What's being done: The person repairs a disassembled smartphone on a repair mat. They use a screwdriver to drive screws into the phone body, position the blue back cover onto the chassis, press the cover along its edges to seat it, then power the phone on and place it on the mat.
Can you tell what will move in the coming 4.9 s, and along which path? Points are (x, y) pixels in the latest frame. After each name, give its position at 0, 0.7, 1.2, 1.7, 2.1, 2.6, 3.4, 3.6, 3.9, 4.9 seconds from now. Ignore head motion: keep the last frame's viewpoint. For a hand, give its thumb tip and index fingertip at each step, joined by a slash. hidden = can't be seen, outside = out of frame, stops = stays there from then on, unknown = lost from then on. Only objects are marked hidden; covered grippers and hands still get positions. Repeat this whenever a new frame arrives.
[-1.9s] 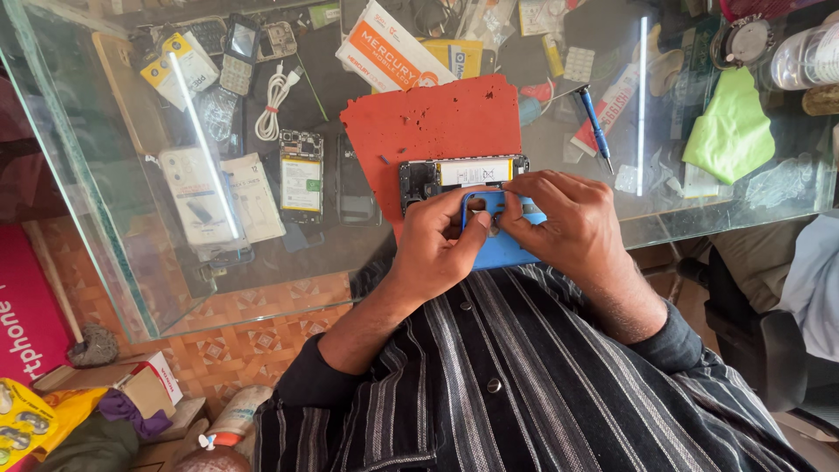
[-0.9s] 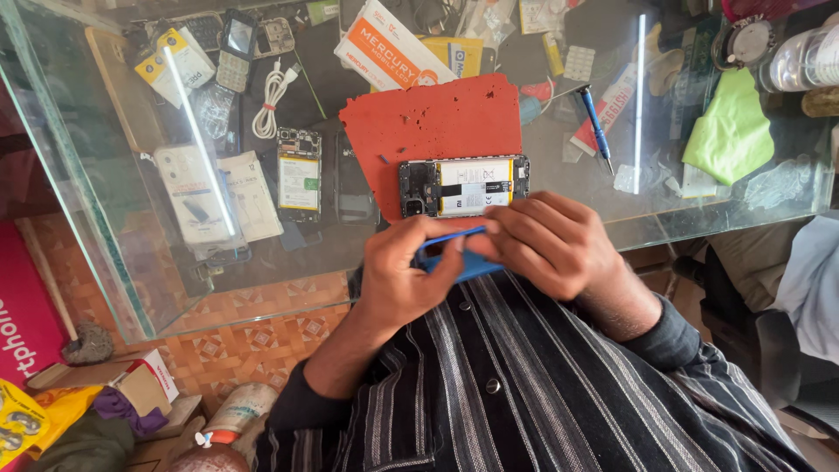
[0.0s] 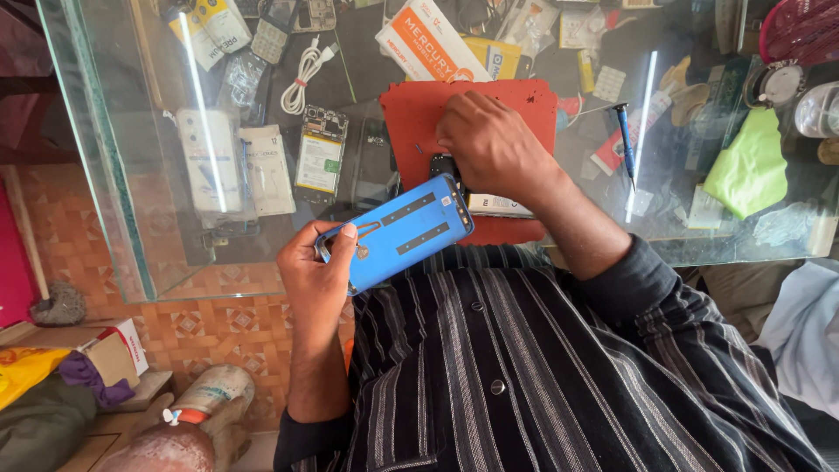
blue phone back cover: (397, 235) (442, 232) (461, 237) (470, 247) (484, 250) (502, 257) (462, 248) (462, 249) (462, 251) (421, 230)
left hand: (351, 227)/(350, 232) (400, 215)/(398, 218) (433, 216)/(429, 220) (449, 236)/(440, 234) (460, 260)/(447, 251) (473, 284)/(462, 270) (434, 227)/(433, 228) (434, 227)/(434, 229) (438, 230)/(434, 231) (374, 215)/(379, 211)
right hand: (453, 146)/(459, 141) (515, 192)/(513, 192) (468, 211)/(476, 203) (474, 224)/(483, 207) (484, 242)/(501, 228) (490, 266)/(522, 257) (467, 220)/(474, 205) (467, 219)/(475, 202) (469, 221)/(479, 205) (505, 182)/(510, 134)

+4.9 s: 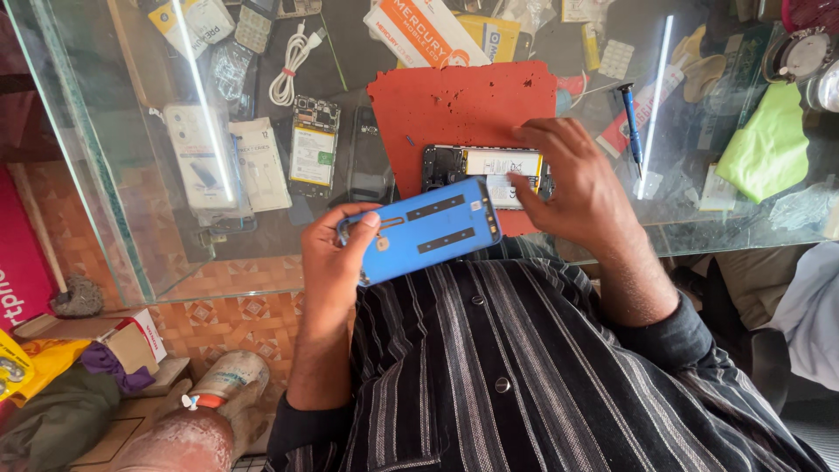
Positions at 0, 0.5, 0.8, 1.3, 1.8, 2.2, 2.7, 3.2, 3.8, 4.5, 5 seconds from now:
blue phone back cover: (422, 232) (395, 227) (399, 222) (429, 205) (452, 198) (453, 195) (457, 202) (456, 205) (452, 208) (480, 228) (483, 224)
smartphone body with black screen: (486, 174) (490, 180) (502, 183) (569, 157) (478, 231) (460, 220) (460, 213) (457, 209) (452, 208) (481, 231) (484, 227)
left hand: (374, 218)/(378, 212) (333, 206)/(351, 206) (322, 198)/(357, 203) (358, 197)/(382, 190) (385, 195)/(410, 186) (384, 196)/(409, 188) (385, 198)/(411, 190) (397, 201)/(415, 190) (412, 215)/(418, 191) (446, 235)/(459, 222) (419, 232)/(428, 215)
right hand: (509, 182)/(514, 133) (491, 216)/(506, 141) (494, 216)/(523, 155) (570, 178)/(582, 155) (514, 238)/(496, 221) (480, 239)/(458, 219) (480, 237)/(455, 217) (487, 237)/(446, 213) (475, 246)/(440, 211) (499, 232)/(506, 218) (543, 216)/(544, 191)

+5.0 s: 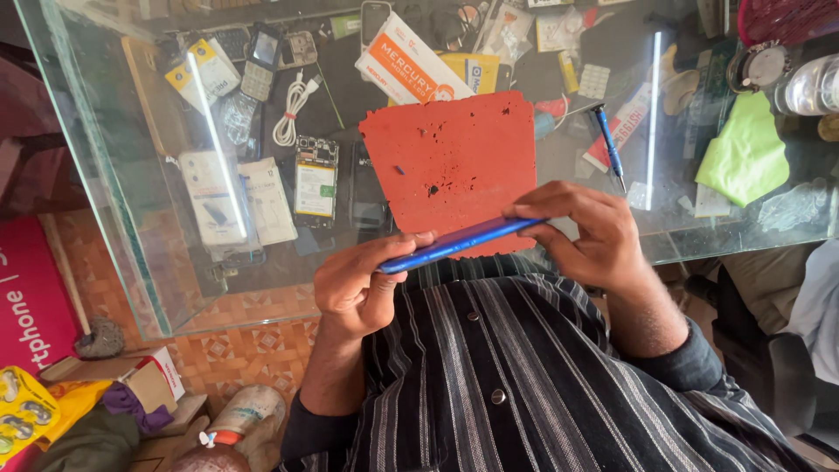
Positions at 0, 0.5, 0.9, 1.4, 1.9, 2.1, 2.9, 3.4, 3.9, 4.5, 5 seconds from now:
blue phone back cover: (461, 244) (464, 264) (463, 263) (460, 258) (453, 239) (449, 226) (480, 254) (484, 249) (484, 235) (467, 242) (468, 237)
smartphone body with black screen: (461, 246) (464, 268) (463, 267) (460, 262) (453, 249) (449, 239) (480, 258) (484, 252) (484, 238) (467, 246) (467, 241)
left hand: (402, 255)/(410, 239) (412, 265)/(420, 255) (417, 268)/(424, 252) (416, 260)/(422, 243) (411, 246)/(400, 221) (391, 249)/(392, 217) (469, 263)/(468, 230) (463, 259)/(464, 237) (437, 261)/(442, 227) (456, 261)/(449, 228) (444, 241)/(446, 227)
right hand: (519, 232)/(515, 209) (519, 262)/(501, 254) (525, 267)/(488, 258) (518, 259)/(498, 250) (505, 248)/(505, 221) (501, 237)/(517, 198) (496, 242)/(501, 231) (493, 250)/(494, 235) (522, 224)/(529, 213) (485, 235)/(481, 216) (487, 229)/(497, 225)

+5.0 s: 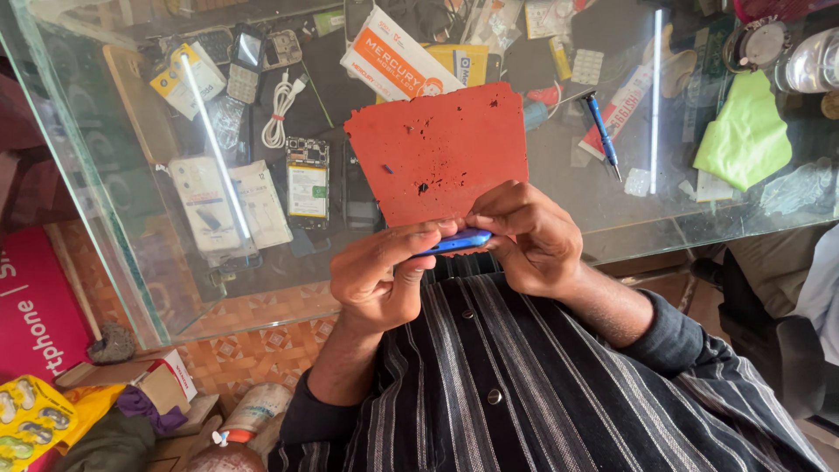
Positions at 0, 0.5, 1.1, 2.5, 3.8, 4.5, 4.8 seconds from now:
blue phone back cover: (459, 240) (470, 235) (452, 236) (438, 249) (548, 157) (708, 112) (666, 114)
smartphone body with black screen: (459, 244) (470, 241) (452, 240) (442, 263) (548, 157) (708, 112) (664, 113)
left hand: (434, 246)/(435, 233) (456, 253)/(454, 237) (419, 259)/(411, 236) (409, 235)/(415, 230) (380, 167)/(380, 157) (391, 175)/(380, 178) (336, 172)/(330, 174)
right hand: (480, 230)/(489, 226) (481, 242)/(489, 223) (508, 223)/(523, 199) (492, 261)/(475, 245) (563, 161)/(534, 150) (717, 100)/(701, 90) (671, 111)/(674, 91)

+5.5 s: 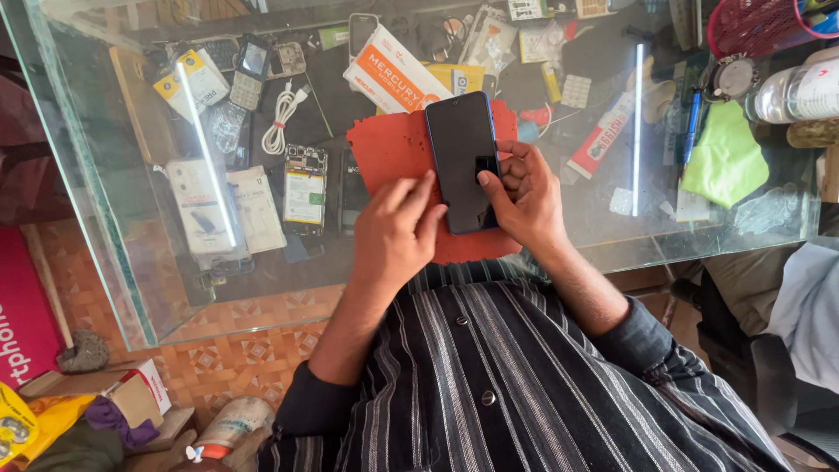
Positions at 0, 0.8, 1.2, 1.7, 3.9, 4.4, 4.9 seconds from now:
right hand: (481, 170)/(493, 137) (510, 206)/(492, 187) (507, 193)/(502, 146) (495, 215)/(477, 178) (529, 158)/(522, 141) (517, 141)/(512, 130) (516, 124)/(511, 111)

